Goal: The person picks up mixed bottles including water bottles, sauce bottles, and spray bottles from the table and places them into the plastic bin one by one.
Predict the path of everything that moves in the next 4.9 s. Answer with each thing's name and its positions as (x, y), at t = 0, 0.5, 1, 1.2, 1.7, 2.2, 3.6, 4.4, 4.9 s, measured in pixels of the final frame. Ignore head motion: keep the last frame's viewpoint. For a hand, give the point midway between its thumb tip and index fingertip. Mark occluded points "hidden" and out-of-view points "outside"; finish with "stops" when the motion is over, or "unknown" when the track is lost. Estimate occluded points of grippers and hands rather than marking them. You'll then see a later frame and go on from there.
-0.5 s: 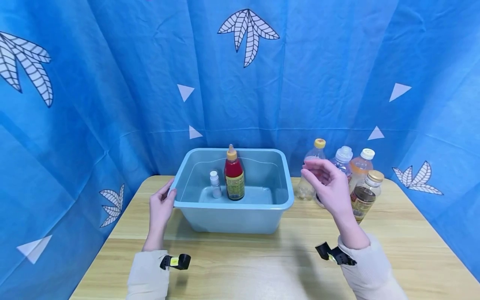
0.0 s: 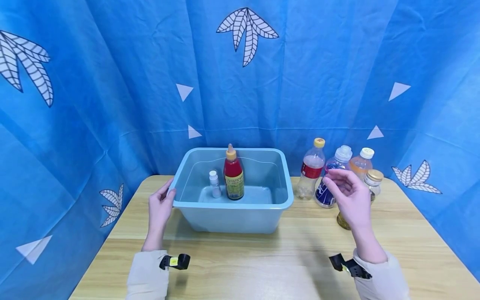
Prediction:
gold-capped bottle of amber liquid: (360, 198) (360, 198) (360, 198) (360, 198) (360, 198) (357, 201) (354, 201) (339, 202) (331, 194)
right hand: (326, 176) (350, 180) (370, 180) (373, 180) (373, 177) (371, 177) (364, 178) (347, 177) (339, 168)

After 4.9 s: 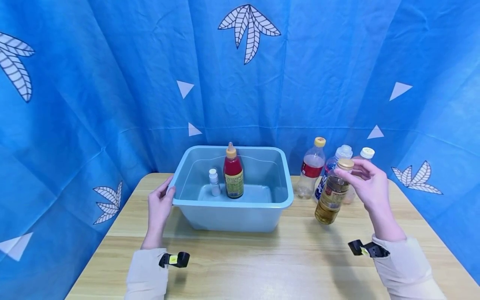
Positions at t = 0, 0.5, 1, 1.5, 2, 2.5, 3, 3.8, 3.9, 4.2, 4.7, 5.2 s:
gold-capped bottle of amber liquid: (333, 193) (330, 182) (328, 167) (318, 151) (308, 140) (293, 138) (282, 138) (272, 148) (270, 149) (269, 155) (267, 160) (264, 165)
right hand: (339, 167) (339, 154) (338, 134) (327, 115) (313, 103) (295, 99) (285, 102) (273, 116) (272, 119) (270, 125) (266, 133) (263, 138)

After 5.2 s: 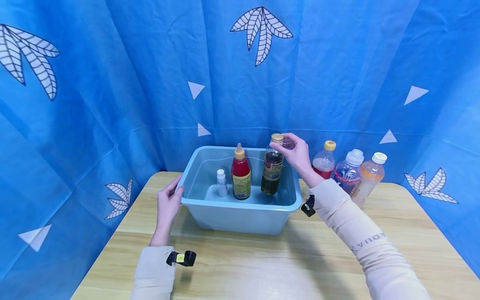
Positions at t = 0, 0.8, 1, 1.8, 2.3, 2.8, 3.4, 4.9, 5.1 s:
right hand: (273, 140) (270, 144) (269, 146) (267, 150) (268, 151) (267, 151) (270, 151) (307, 159) (314, 161)

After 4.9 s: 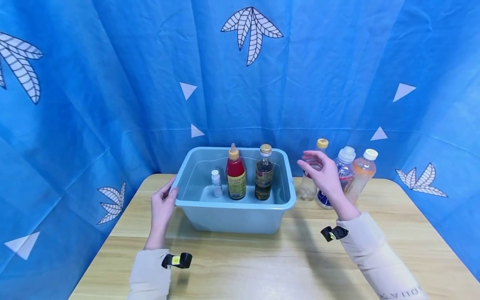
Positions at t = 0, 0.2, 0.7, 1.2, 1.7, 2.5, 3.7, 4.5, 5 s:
blue-labeled sports drink bottle: (339, 176) (339, 176) (339, 176) (339, 176) (339, 176) (339, 176) (335, 180) (336, 187) (331, 192)
right hand: (300, 157) (307, 160) (325, 166) (337, 168) (348, 164) (351, 158) (347, 158) (346, 163) (340, 164)

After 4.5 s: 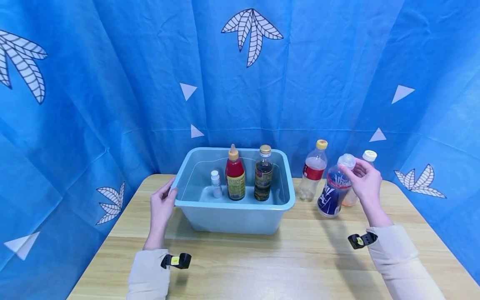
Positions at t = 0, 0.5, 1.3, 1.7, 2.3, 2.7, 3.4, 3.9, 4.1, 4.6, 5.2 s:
blue-labeled sports drink bottle: (336, 187) (333, 190) (324, 179) (323, 170) (319, 159) (314, 152) (286, 152) (269, 158) (264, 161) (253, 167) (240, 173)
right hand: (345, 164) (340, 165) (332, 155) (333, 147) (333, 134) (327, 126) (304, 126) (281, 133) (274, 135) (259, 143) (243, 151)

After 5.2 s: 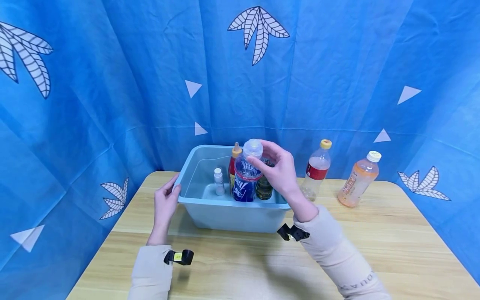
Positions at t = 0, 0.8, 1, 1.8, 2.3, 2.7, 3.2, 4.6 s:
blue-labeled sports drink bottle: (247, 172) (232, 176) (229, 177) (215, 179) (209, 180) (206, 182) stops
right hand: (248, 150) (229, 154) (226, 155) (209, 159) (203, 161) (199, 163) (198, 165) (199, 169)

